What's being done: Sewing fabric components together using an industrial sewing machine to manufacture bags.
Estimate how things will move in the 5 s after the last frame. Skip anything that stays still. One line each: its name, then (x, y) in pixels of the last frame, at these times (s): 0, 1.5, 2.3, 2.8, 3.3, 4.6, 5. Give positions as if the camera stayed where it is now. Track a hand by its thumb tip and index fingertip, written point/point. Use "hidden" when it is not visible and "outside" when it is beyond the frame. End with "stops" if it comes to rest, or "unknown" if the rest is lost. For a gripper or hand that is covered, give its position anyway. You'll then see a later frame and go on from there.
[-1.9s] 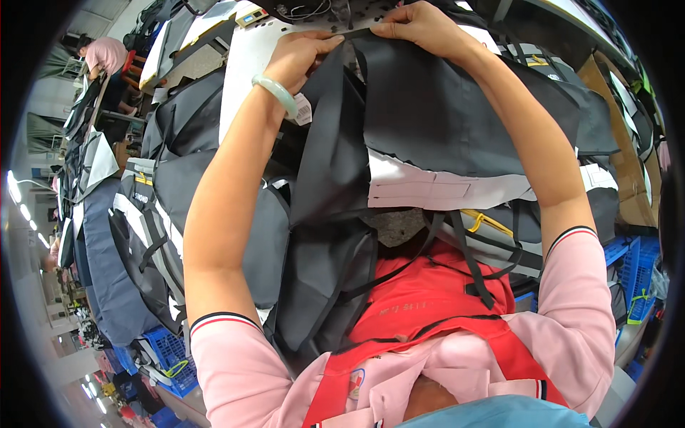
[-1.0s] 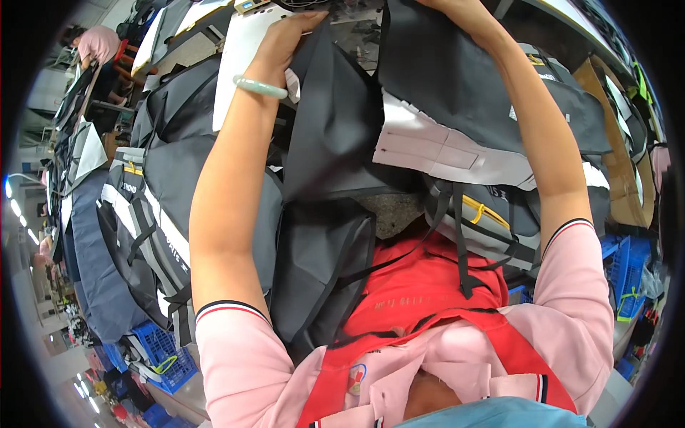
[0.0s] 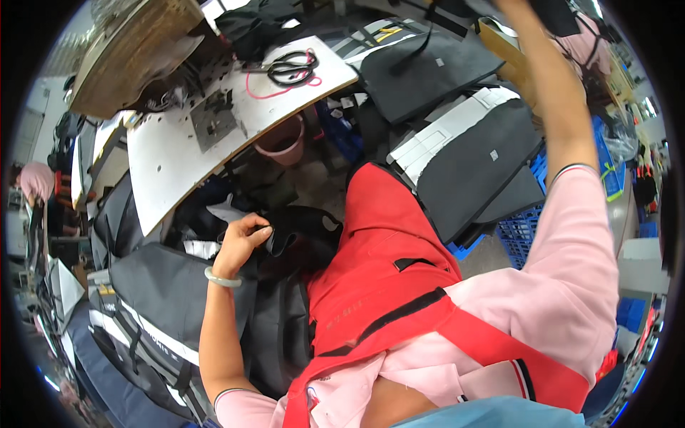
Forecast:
dark grey bag body with white band and straps: (278, 278) (268, 278) (269, 261) (239, 230) (237, 214) (262, 273) (282, 272)
left hand: (270, 229)/(269, 229) (147, 261)/(137, 235) (253, 180)/(258, 177) (197, 122)/(204, 119) (190, 106)/(195, 101) (275, 93)/(281, 104) (381, 109)/(380, 86)

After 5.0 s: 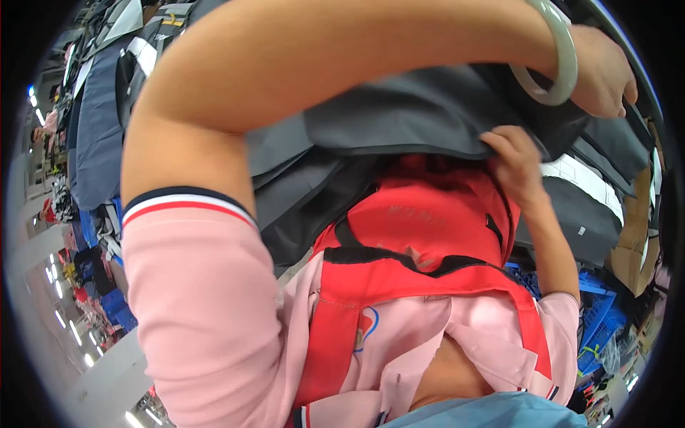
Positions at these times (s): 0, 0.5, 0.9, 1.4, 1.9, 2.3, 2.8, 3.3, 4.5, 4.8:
dark grey bag body with white band and straps: (407, 112) (416, 127) (466, 163) (468, 143) (534, 127) (496, 136) (511, 122) (497, 86) (504, 74) (518, 114)
dark grey bag body with white band and straps: (155, 53) (155, 53) (228, 97) (234, 78) (265, 47) (272, 48) (296, 44) (328, 25) (341, 20) (300, 25)
left hand: (621, 113)/(622, 103) (334, 123)/(333, 110) (341, 150)/(342, 136) (335, 140)/(333, 130) outside outside outside outside outside (419, 19)/(415, 23)
right hand: (500, 154)/(489, 139) (539, 176)/(539, 164) (495, 105)/(490, 96) (509, 89)/(499, 92) (630, 198)/(634, 179) (508, 32)/(499, 7) (470, 10)/(463, 7) outside outside (512, 68)/(512, 59)

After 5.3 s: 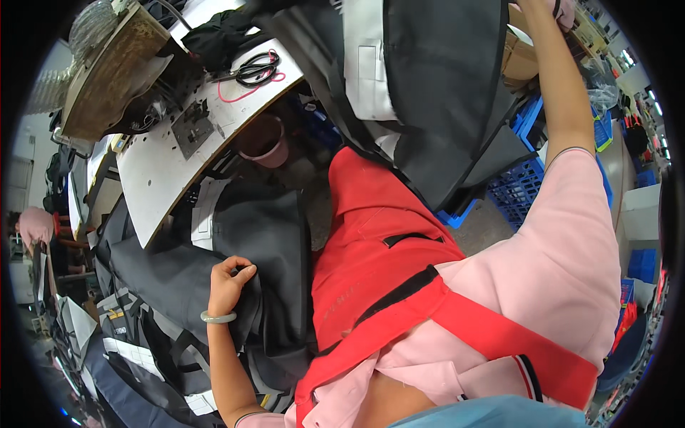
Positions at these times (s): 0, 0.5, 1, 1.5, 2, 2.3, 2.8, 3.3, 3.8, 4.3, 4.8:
dark grey bag body with white band and straps: (412, 86) (397, 59) stops
dark grey bag body with white band and straps: (209, 273) (221, 296) (195, 337) (190, 352) (202, 361) (223, 326) (238, 265) (243, 246) (223, 232) (224, 217) (223, 213)
left hand: (250, 275)/(249, 276) (229, 281)/(227, 280) (328, 346)/(319, 346) (272, 191)/(268, 192) (169, 329)/(162, 325) (150, 324)/(155, 314) (168, 177)/(177, 176) (198, 177)/(202, 174) (173, 145)/(179, 141) (167, 137)/(172, 134) (162, 131)/(168, 129)
right hand: outside (411, 84)/(411, 69) (169, 280)/(185, 271) (157, 383)/(149, 351) (215, 338)/(196, 328) (237, 185)/(229, 181) (243, 245)/(215, 250) (211, 159)/(206, 151) (185, 135)/(190, 133) (178, 127)/(184, 127) (175, 122)/(180, 120)

